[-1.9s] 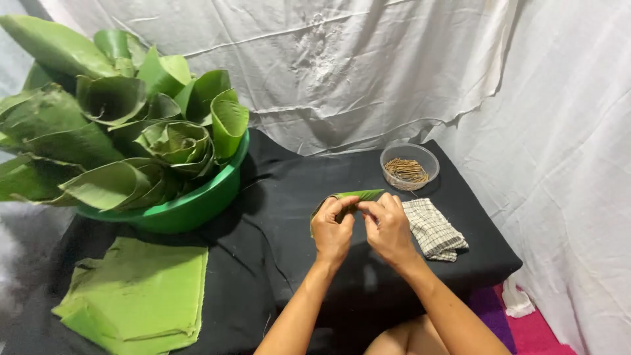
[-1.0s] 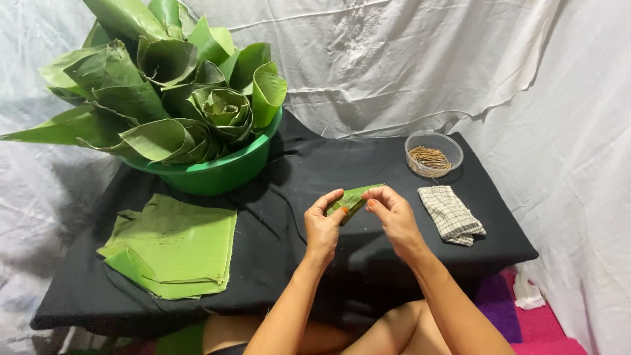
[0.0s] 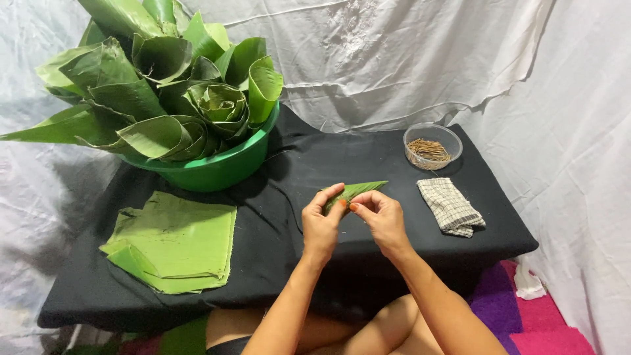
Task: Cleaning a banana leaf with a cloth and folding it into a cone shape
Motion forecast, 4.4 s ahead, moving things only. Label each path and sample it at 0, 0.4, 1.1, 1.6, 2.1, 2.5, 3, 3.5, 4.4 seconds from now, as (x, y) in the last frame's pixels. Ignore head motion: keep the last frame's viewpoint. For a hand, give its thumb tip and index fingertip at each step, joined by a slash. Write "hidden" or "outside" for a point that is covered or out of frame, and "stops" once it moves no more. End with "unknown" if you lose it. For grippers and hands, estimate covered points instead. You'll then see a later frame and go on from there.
pinned banana leaf cone: (351, 192) (350, 198) (340, 198) (296, 205) (246, 219) (189, 195) (131, 133) (123, 128) (131, 140)
left hand: (345, 203)/(343, 183) (335, 206)/(335, 190) (335, 211)/(328, 188) (286, 206)/(267, 179) (221, 218)/(223, 204) (152, 202)/(149, 182) (97, 147)/(88, 125) (113, 134)/(99, 108) (124, 155)/(117, 142)
right hand: (350, 206)/(351, 203) (346, 211)/(349, 209) (341, 212)/(352, 206) (338, 209)/(338, 203) (294, 216)/(293, 209) (250, 188)/(249, 180) (209, 127)/(206, 115) (191, 131)/(181, 111) (197, 146)/(188, 119)

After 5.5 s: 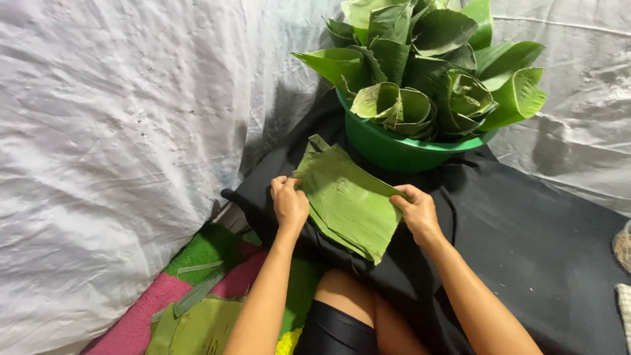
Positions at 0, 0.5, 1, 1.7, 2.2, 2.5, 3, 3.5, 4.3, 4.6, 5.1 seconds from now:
banana leaf piece with dark ragged corner: (347, 200) (386, 212) (448, 236) (541, 283) (549, 290) (543, 283) (551, 289) (540, 285) (550, 290) (535, 283) (548, 290)
white checkered cloth: (624, 311) (624, 311) (624, 311) (624, 311) outside outside (522, 269) (596, 300) (522, 259) (579, 283) (525, 266)
left hand: (299, 192)/(301, 185) (348, 181)/(320, 183) (390, 204)/(385, 164) (457, 268)/(472, 243) (472, 270)/(469, 271) (458, 272)/(468, 264) (464, 272)/(471, 263) (464, 274)/(469, 252) (462, 275)/(465, 250) stops
right hand: (393, 200)/(389, 192) (424, 221)/(424, 215) (499, 253)/(506, 243) (599, 279)/(612, 275) (614, 329)/(610, 311) outside (484, 278)/(481, 261) (552, 301)/(551, 286) (486, 262)/(482, 249) (538, 284)/(538, 270) (493, 276)/(490, 258)

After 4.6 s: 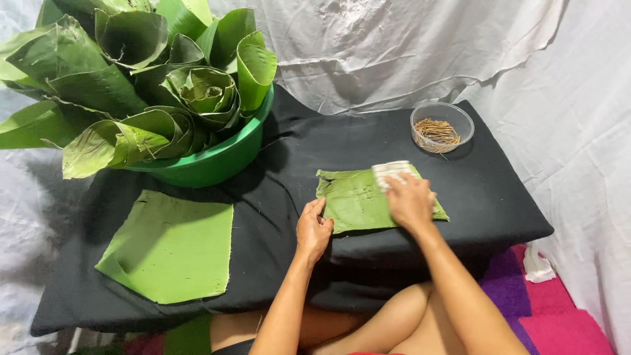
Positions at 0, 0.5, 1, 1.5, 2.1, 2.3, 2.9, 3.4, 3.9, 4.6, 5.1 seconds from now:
white checkered cloth: (397, 180) (359, 191) (369, 200) (386, 194) (402, 190) (405, 191) (405, 191) (398, 190) (340, 187) (355, 198) (400, 191)
left hand: (332, 223)/(324, 200) (332, 223)/(325, 199) (331, 222)/(325, 199) (332, 222)/(326, 199) (331, 223)/(325, 200) (331, 222)/(325, 199) (363, 202)/(365, 186) (416, 209)/(409, 190) (345, 204)/(350, 191) (355, 213)/(362, 195) (403, 208)/(412, 193)
right hand: (387, 193)/(383, 181) (355, 208)/(347, 196) (361, 218)/(353, 205) (373, 207)/(370, 196) (413, 195)/(412, 179) (437, 214)/(447, 200) (436, 222)/(435, 216) (440, 225)/(438, 219) stops

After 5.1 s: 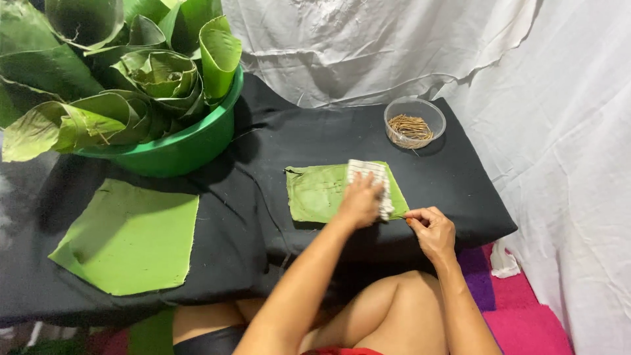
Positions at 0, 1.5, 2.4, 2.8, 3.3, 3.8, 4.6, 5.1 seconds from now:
white checkered cloth: (371, 186) (331, 186) (370, 185) (326, 186) (342, 190) (353, 184) (436, 183) (430, 182)
left hand: (374, 203)/(383, 188) (345, 201)/(345, 182) (386, 206)/(385, 187) (341, 201)/(340, 184) (296, 200)/(284, 177) (293, 206)/(295, 193) (290, 200)/(279, 179) (288, 197)/(298, 192)
right hand: (408, 223)/(406, 216) (408, 223)/(407, 216) (407, 222)/(406, 216) (407, 222)/(406, 216) (408, 211)/(408, 203) (361, 206)/(353, 189) (387, 188)/(388, 179) (421, 180)/(418, 176)

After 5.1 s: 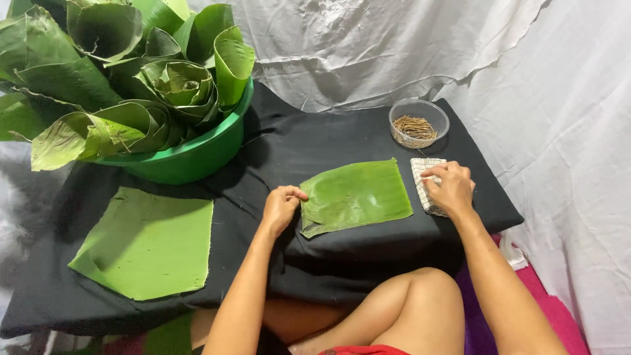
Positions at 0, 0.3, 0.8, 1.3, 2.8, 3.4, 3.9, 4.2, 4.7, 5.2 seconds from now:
banana leaf piece with dark ragged corner: (355, 197) (355, 198) (353, 199) (350, 202) (356, 198) (358, 198) (356, 198) (353, 198) (350, 196) (356, 177)
white checkered cloth: (435, 183) (429, 171) (358, 185) (385, 180) (331, 197) (335, 184) (349, 191) (397, 186) (438, 195) (438, 195)
left hand: (297, 202)/(307, 197) (309, 203)/(306, 189) (310, 207)/(310, 194) (308, 212)/(313, 194) (303, 212)/(303, 178) (306, 208)/(299, 177) (306, 208)/(307, 186) (305, 209)/(304, 184) (305, 199)/(304, 176) (308, 182)/(287, 155)
right hand: (426, 182)/(423, 178) (430, 187)/(423, 174) (350, 201)/(347, 188) (376, 192)/(373, 182) (333, 217)/(322, 207) (330, 198)/(322, 190) (349, 209)/(336, 199) (402, 204)/(386, 193) (353, 235)/(341, 195) (373, 192)/(371, 183)

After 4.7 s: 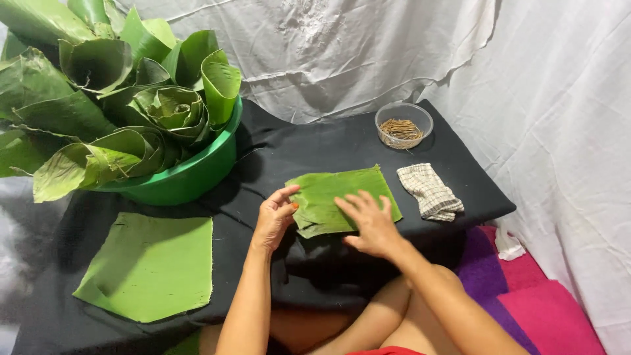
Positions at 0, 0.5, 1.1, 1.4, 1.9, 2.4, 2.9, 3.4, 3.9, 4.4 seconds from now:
banana leaf piece with dark ragged corner: (342, 201) (347, 182) (348, 209) (340, 221) (335, 209) (328, 223) (330, 225) (330, 227) (331, 218) (336, 226)
left hand: (298, 207)/(296, 185) (300, 191)/(278, 166) (310, 209)/(313, 208) (315, 207)/(321, 199) (306, 204)/(313, 193) (303, 206)/(319, 196) (302, 212)/(312, 195) (300, 206)/(308, 197) (301, 206)/(301, 192) (301, 209)/(306, 199)
right hand: (348, 240)/(334, 201) (364, 196)/(362, 187) (391, 195)/(397, 188) (388, 193)/(392, 187) (387, 190)/(394, 178) (345, 208)/(340, 208) (343, 212)/(341, 204) (356, 213)/(358, 209) (359, 200)/(371, 180) (350, 208)/(348, 201)

